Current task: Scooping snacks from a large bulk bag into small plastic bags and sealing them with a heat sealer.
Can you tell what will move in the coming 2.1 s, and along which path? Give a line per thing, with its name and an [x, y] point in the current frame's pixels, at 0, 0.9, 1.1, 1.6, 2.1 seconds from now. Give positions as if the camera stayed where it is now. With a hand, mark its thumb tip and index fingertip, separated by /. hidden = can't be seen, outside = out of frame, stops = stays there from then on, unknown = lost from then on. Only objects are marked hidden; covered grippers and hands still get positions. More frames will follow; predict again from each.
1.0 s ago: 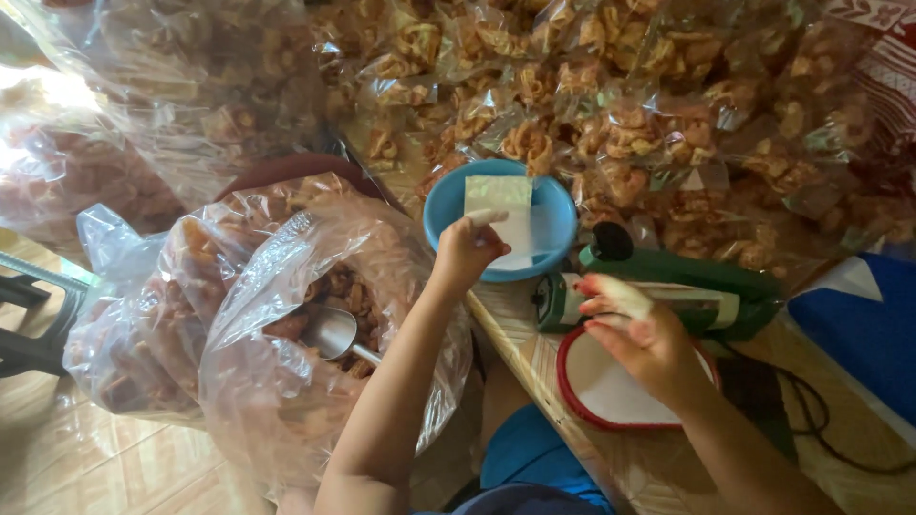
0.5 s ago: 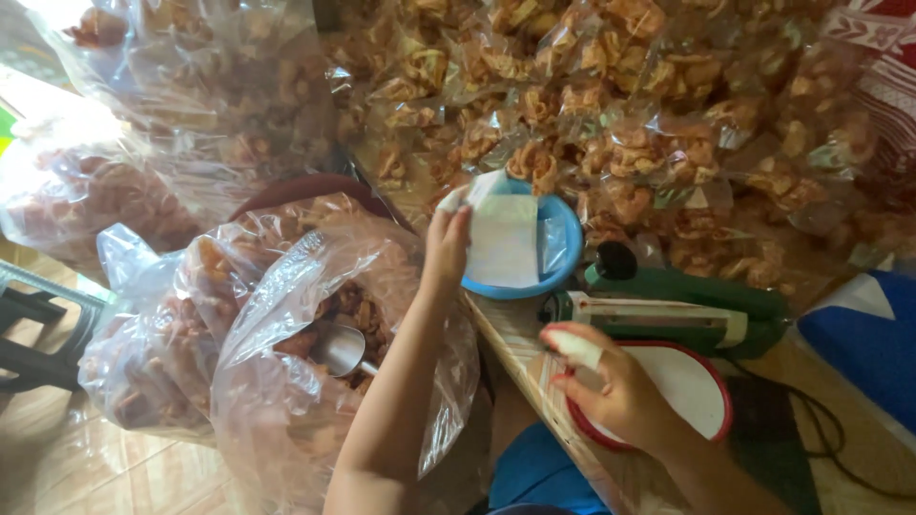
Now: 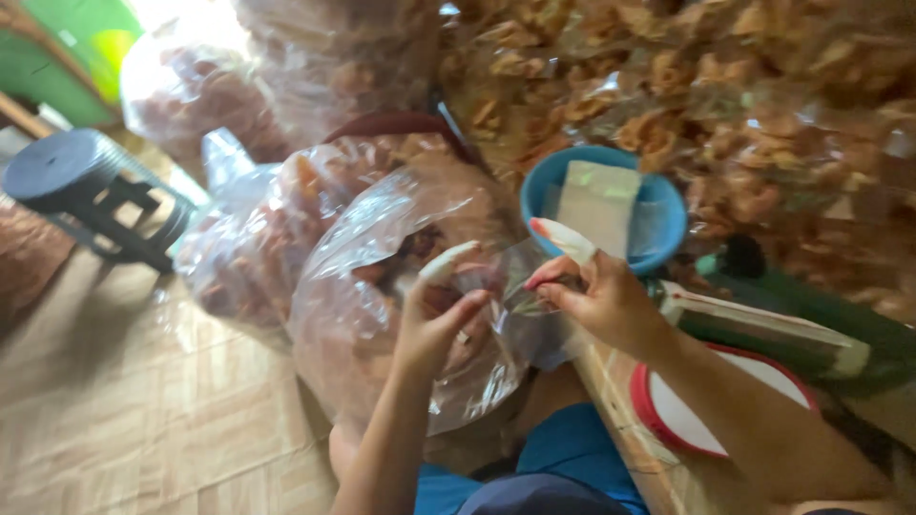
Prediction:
small clear plastic bag: [524, 308] [453, 339] [430, 333] [349, 368] [206, 413]
metal scoop: [409, 290] [409, 290] [409, 290] [406, 283] [423, 248]
left hand: [491, 298]/[475, 247] [458, 347]/[443, 319] [412, 343]/[393, 313] [329, 368]/[324, 365] [164, 447]/[173, 429]
right hand: [537, 296]/[532, 238] [447, 323]/[434, 279] [445, 289]/[452, 278] [440, 319]/[439, 304] [445, 251]/[450, 245]

